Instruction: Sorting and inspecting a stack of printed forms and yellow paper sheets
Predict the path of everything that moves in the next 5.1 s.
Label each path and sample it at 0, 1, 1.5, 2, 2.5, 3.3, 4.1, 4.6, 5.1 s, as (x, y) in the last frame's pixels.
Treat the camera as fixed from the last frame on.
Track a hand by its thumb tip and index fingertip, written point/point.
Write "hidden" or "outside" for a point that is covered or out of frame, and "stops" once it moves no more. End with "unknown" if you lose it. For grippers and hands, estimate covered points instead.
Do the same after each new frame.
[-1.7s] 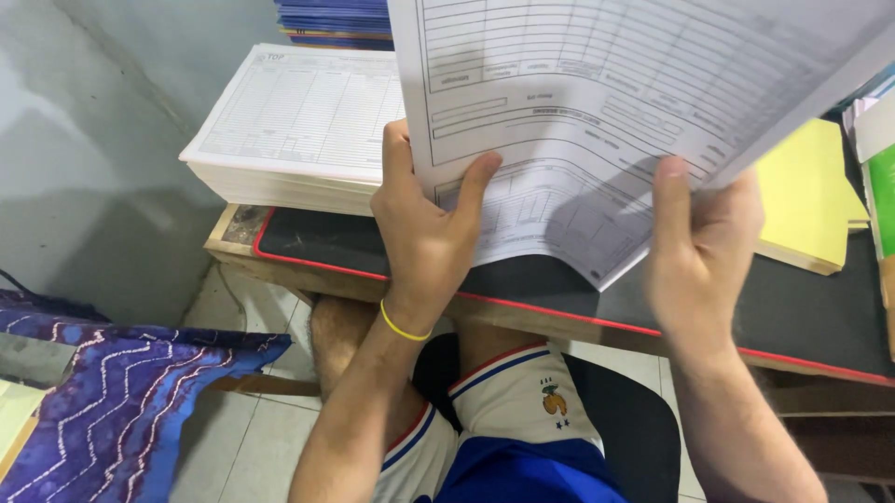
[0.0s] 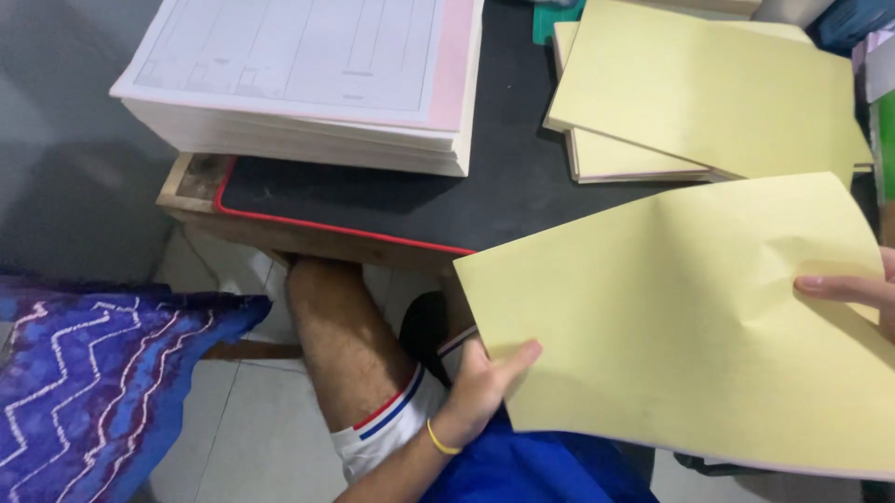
bundle of forms with yellow back: (692, 321) (604, 118) (607, 113) (586, 101) (584, 93) (578, 92) (585, 106) (731, 36) (731, 66)
left hand: (530, 342)/(530, 327) (436, 156)/(398, 139) (437, 164)/(398, 136) (419, 164)/(380, 136) (420, 167)/(378, 136) (408, 166)/(376, 140) (398, 156)/(388, 149) (568, 56)/(555, 56) (595, 70)/(578, 85)
right hand: (800, 291)/(786, 271) (731, 192)/(777, 160) (726, 195)/(773, 170) (699, 198)/(738, 182) (695, 194)/(741, 171) (690, 188)/(738, 150) (736, 144)/(742, 127) unknown

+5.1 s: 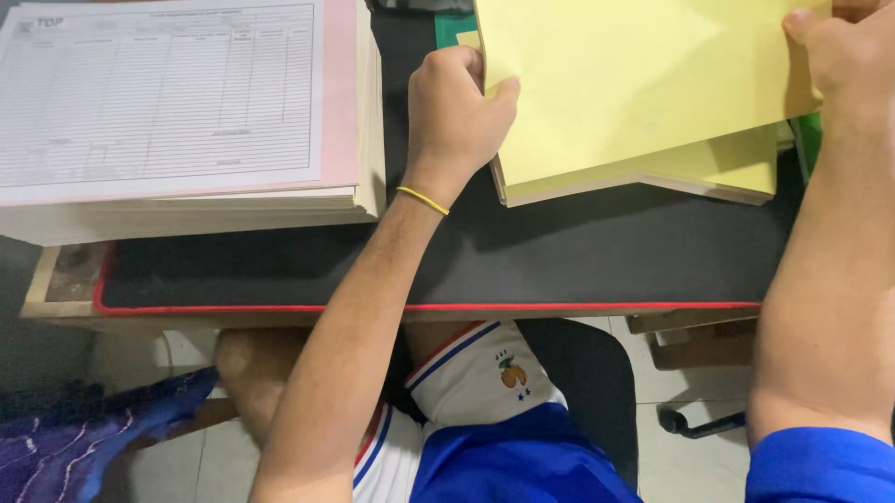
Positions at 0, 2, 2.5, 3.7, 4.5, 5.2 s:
bundle of forms with yellow back: (650, 56) (634, 106) (621, 95) (628, 92) (616, 91) (596, 86)
left hand: (505, 85)/(488, 105) (505, 125)/(472, 132) (509, 123)/(478, 131) (479, 40)/(503, 72) (573, 190)/(581, 136) (556, 215)/(570, 178)
right hand: (795, 8)/(812, 6) (816, 77)/(786, 87) (700, 92)/(712, 91) (699, 92)/(713, 103) (690, 104)/(699, 102) (586, 92)/(594, 59)

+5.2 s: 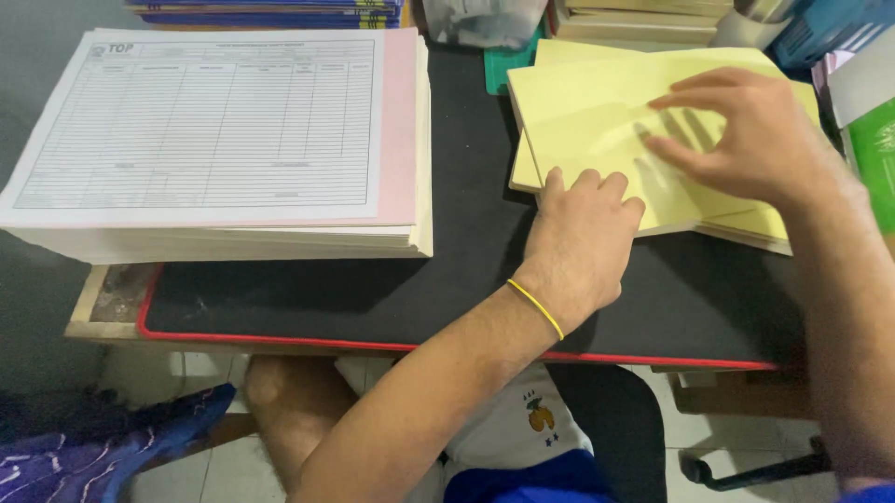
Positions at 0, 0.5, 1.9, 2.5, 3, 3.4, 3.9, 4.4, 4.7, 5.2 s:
bundle of forms with yellow back: (650, 133) (656, 132) (620, 144) stops
sheaf of white, pink and yellow printed forms: (224, 126) (224, 126) (224, 126) (236, 131) (228, 117) (229, 112) (244, 119) stops
left hand: (607, 263)/(624, 226) (592, 260)/(631, 211) (346, 281)/(289, 170) (322, 154)/(301, 188) (244, 156)/(316, 184) (366, 213)/(296, 111) (361, 190)/(314, 112) (346, 178)/(313, 113) (346, 199)/(304, 110) (264, 195)/(284, 105)
right hand: (646, 141)/(654, 108) (621, 186)/(640, 150) (520, 167)/(520, 133) (434, 149)/(430, 172) (358, 123)/(319, 109) (368, 142)/(332, 104) (405, 170)/(368, 112) (409, 179)/(367, 118) (407, 183)/(381, 120) (404, 190)/(378, 119)

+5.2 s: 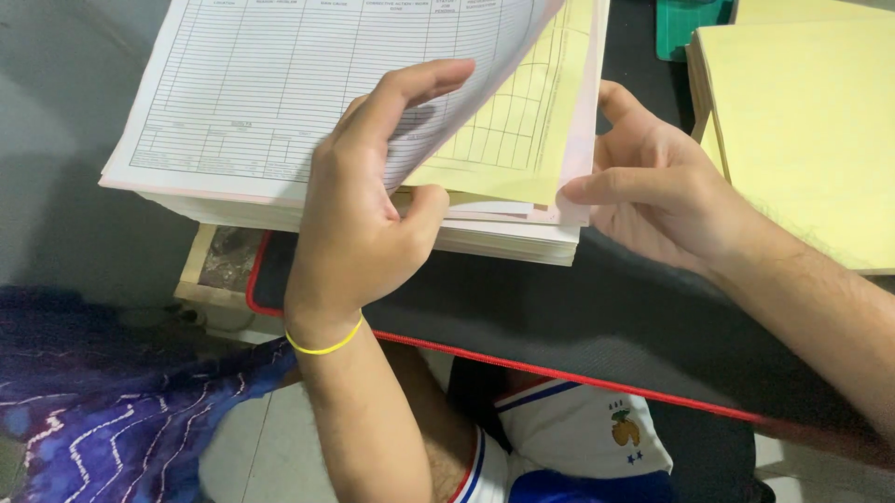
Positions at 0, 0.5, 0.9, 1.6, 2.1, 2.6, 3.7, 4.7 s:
sheaf of white, pink and yellow printed forms: (357, 73) (359, 75) (364, 73) (371, 74) (367, 77) (377, 75) (372, 75) (382, 76)
left hand: (415, 190)/(464, 74) (546, 219)/(483, 93) (491, 182)/(488, 106) (413, 115)/(323, 14) (494, 174)/(470, 77) (425, 120)/(373, 20) (505, 177)/(490, 101) (394, 119)/(364, 22)
right hand: (576, 193)/(548, 91) (574, 189)/(555, 101) (570, 194)/(550, 101) (567, 194)/(552, 98) (562, 181)/(557, 103) (566, 186)/(556, 95) (554, 171)/(553, 102) (568, 176)/(562, 98)

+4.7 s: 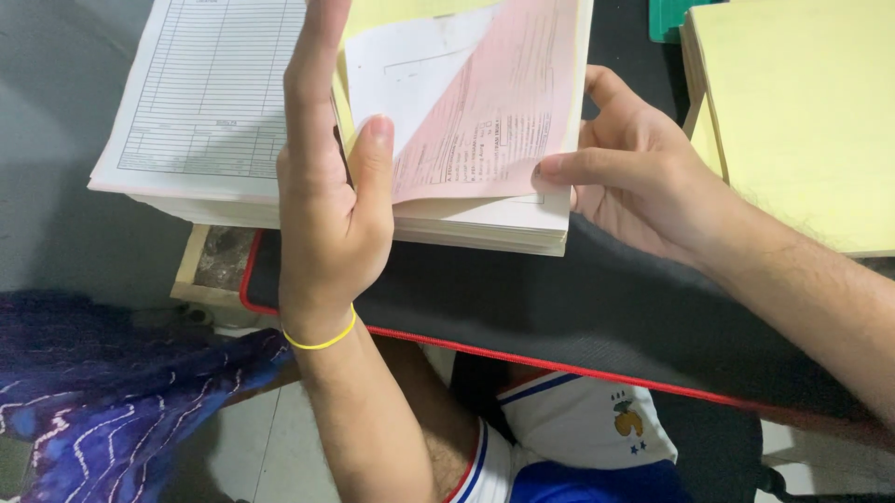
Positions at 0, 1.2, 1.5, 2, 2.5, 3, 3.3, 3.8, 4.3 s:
left hand: (372, 113)/(332, 14) (421, 148)/(418, 67) (380, 127)/(448, 97) (418, 156)/(440, 90) (421, 153)/(445, 95) (398, 116)/(395, 28) (401, 124)/(454, 93) (470, 156)/(452, 92) (456, 150)/(455, 93)
right hand: (554, 166)/(547, 86) (569, 115)/(558, 106) (560, 121)/(513, 96) (561, 115)/(520, 111) (562, 117)/(513, 100) (562, 117)/(519, 94) stops

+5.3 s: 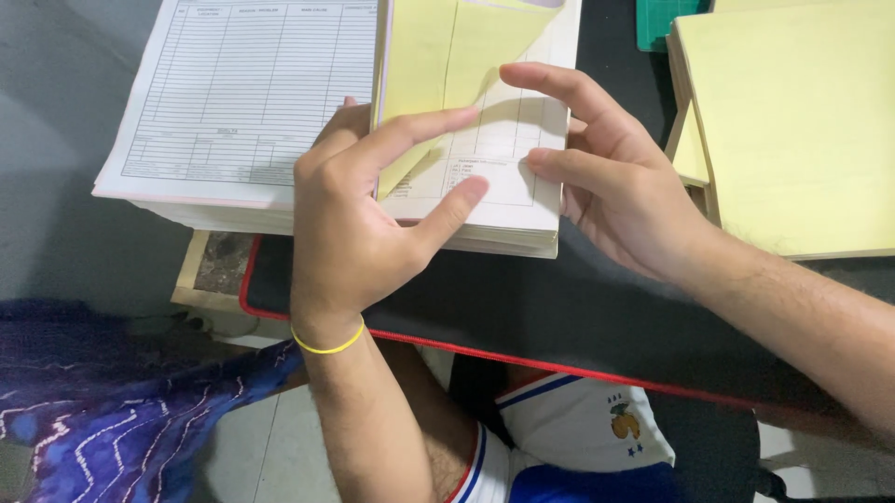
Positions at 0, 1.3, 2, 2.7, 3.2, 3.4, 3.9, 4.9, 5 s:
sheaf of white, pink and yellow printed forms: (352, 81) (316, 82) (330, 84) (322, 80) (319, 83) (319, 85) (329, 81) (335, 85) (335, 86)
left hand: (482, 176)/(471, 117) (459, 184)/(426, 94) (450, 199)/(441, 98) (461, 166)/(431, 81) (384, 124)/(387, 39) (460, 171)/(439, 86) (423, 175)/(425, 75) (417, 138)/(383, 191) (418, 138)/(371, 197)
right hand: (533, 158)/(507, 73) (532, 155)/(548, 51) (529, 157)/(562, 55) (513, 156)/(489, 92) (518, 170)/(510, 62) (513, 176)/(538, 22) (542, 165)/(591, 8) (517, 163)/(578, 22) (515, 163)/(579, 23)

